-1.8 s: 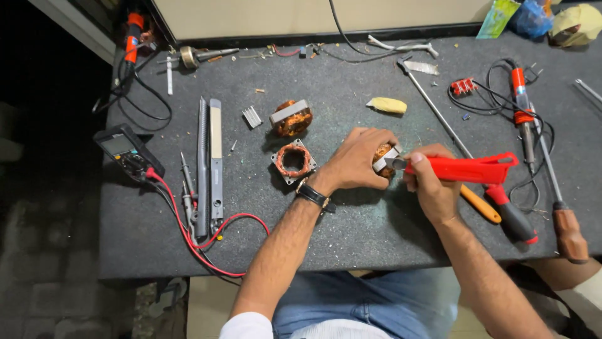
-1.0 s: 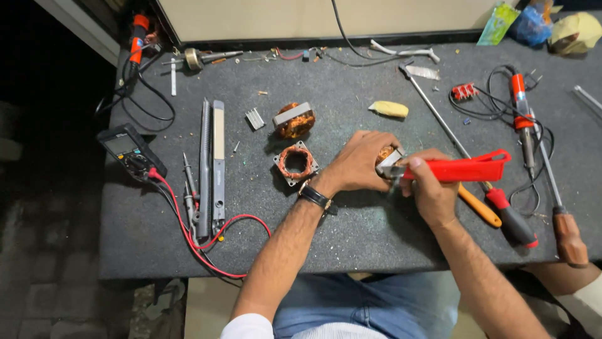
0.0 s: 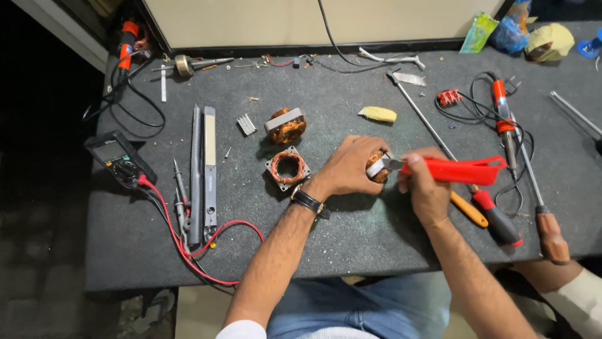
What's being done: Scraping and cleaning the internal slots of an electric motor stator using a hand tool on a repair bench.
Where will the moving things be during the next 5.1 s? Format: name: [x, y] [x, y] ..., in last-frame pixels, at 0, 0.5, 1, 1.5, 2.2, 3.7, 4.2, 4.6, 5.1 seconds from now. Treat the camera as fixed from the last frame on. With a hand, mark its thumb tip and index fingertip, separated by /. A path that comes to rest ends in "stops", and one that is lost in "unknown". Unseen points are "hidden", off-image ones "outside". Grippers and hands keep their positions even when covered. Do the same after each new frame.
red utility knife: [448, 170] [445, 175] [453, 180] [412, 220] [400, 221] [396, 226] [396, 222] [400, 218] [415, 214]
left hand: [381, 189]/[387, 156] [381, 188]/[385, 156] [382, 193]/[387, 157] [393, 193]/[388, 155] [393, 200]/[388, 156] [384, 188]/[388, 157] [390, 192]/[389, 156] [387, 193]/[388, 155] [392, 195]/[390, 157]
right hand: [411, 154]/[406, 159] [407, 158]/[403, 163] [414, 162]/[409, 164] [385, 192]/[385, 183] [378, 193]/[380, 183] [371, 194]/[373, 184] [374, 192]/[375, 182] [378, 186]/[379, 177] [388, 184]/[392, 172]

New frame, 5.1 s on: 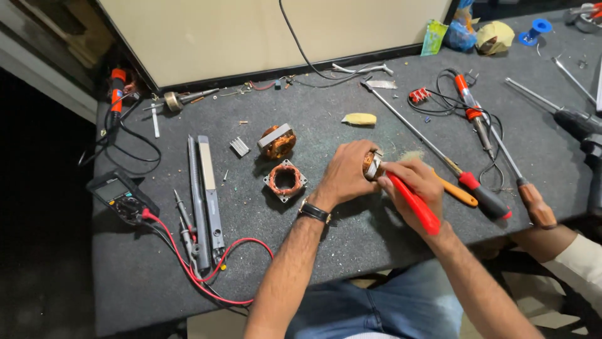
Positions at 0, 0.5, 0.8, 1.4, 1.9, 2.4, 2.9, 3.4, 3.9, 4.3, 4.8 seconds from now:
red utility knife: [411, 201] [406, 218] [402, 210] [400, 210] [400, 208] [402, 208] [402, 212] [400, 217] [401, 216] [404, 208] [402, 210]
right hand: [382, 178]/[383, 166] [387, 192]/[386, 180] [382, 186]/[383, 174] [380, 185]/[379, 174] [381, 183]/[381, 172] [382, 183]/[382, 173] [381, 186]/[380, 176] [380, 190]/[379, 179] [379, 191]/[378, 180] [384, 182]/[382, 171] [380, 185]/[380, 174]

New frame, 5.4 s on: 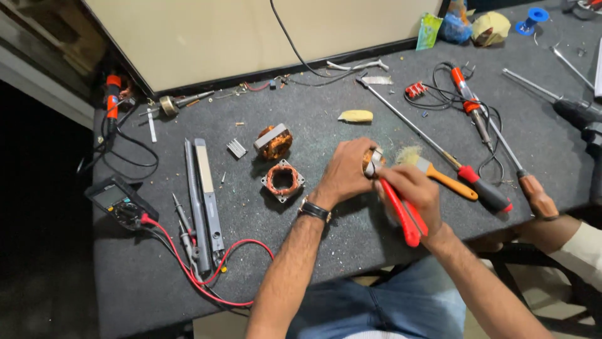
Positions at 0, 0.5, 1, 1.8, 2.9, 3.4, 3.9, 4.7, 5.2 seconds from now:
red utility knife: [399, 209] [398, 211] [399, 204] [400, 200] [396, 211] [441, 182] stops
copper-wound motor stator: [373, 163] [372, 163] [371, 161] [370, 163] [373, 161] [369, 166] [370, 173] [366, 169] [382, 185]
left hand: [385, 187]/[378, 152] [385, 184]/[377, 152] [382, 183]/[377, 152] [384, 182]/[377, 151] [381, 183]/[376, 152] [382, 179]/[380, 152] [385, 175]/[384, 162] [359, 137]/[357, 156] [386, 156]/[373, 176]
right hand: [377, 184]/[376, 172] [375, 184]/[374, 173] [378, 177]/[378, 167] [378, 174]/[377, 164] [374, 186]/[371, 176] [414, 159]/[414, 148] stops

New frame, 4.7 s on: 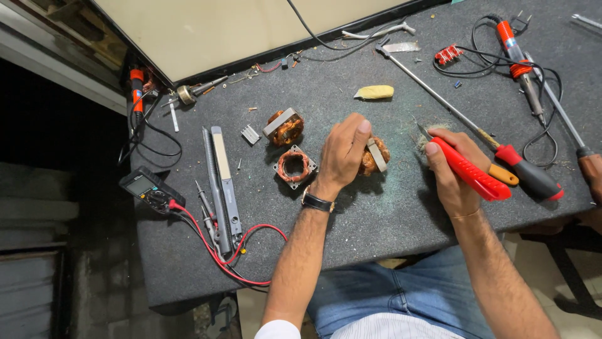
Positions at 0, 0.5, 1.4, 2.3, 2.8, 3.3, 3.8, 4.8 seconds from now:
red utility knife: [464, 166] [466, 166] [470, 163] [485, 180] [484, 181] [483, 177] [479, 183] [453, 190]
copper-wound motor stator: [374, 156] [390, 175] [391, 173] [401, 163] stops
left hand: [364, 122]/[366, 141] [393, 143]/[381, 164] [411, 197]/[406, 154] [416, 183]/[408, 151] [411, 180]/[408, 150] [409, 178]/[406, 152] [409, 178]/[404, 153] [404, 179]/[403, 153]
right hand: [429, 142]/[431, 131] [429, 142]/[432, 130] [433, 140]/[434, 132] [442, 156]/[438, 156] [442, 155]/[437, 159] [444, 150]/[438, 154] [438, 154]/[433, 157] [413, 165]/[412, 169]

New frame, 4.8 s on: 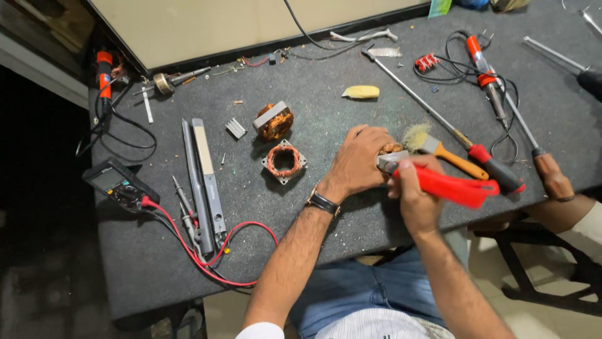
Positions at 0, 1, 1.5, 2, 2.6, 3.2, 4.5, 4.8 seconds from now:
red utility knife: [440, 184] [445, 174] [445, 180] [450, 176] [439, 181] [456, 171] [465, 181] [459, 180]
right hand: [404, 161]/[401, 165] [411, 153]/[408, 158] [407, 158]/[403, 162] [411, 154]/[406, 159] [400, 159]/[397, 163] [421, 147]/[419, 152] [424, 156]/[420, 160] [421, 157]/[416, 161]

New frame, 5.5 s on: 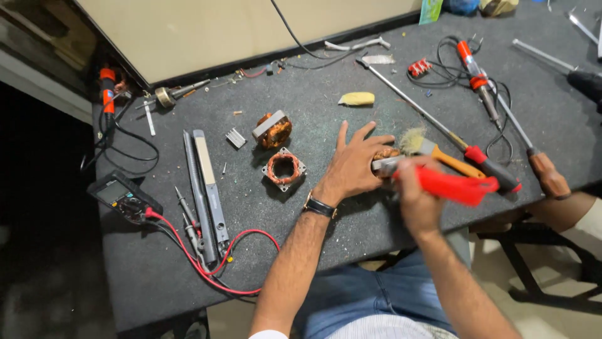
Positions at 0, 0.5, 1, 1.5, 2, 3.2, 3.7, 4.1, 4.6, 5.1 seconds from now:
red utility knife: [441, 183] [441, 176] [446, 176] [435, 177] [435, 182] [460, 184] [472, 193] [473, 194] [471, 196] [458, 180]
copper-wound motor stator: [386, 164] [385, 165] [386, 165] [385, 164] [386, 163] [386, 164] [391, 162] [403, 160] [389, 156] [383, 156]
left hand: [390, 180]/[391, 154] [394, 180]/[394, 154] [389, 184]/[393, 155] [387, 182]/[392, 154] [386, 181]/[393, 154] [400, 183]/[392, 154] [410, 186]/[400, 144] [402, 176]/[405, 148] [404, 183]/[396, 135] [385, 178]/[394, 140]
right hand: [404, 161]/[405, 167] [408, 153]/[406, 155] [411, 153]/[408, 156] [395, 158]/[393, 162] [395, 161]/[394, 164] [424, 161]/[418, 163] [446, 167]/[444, 161] [447, 166]/[447, 161] [443, 169]/[443, 161] [420, 158]/[419, 155]

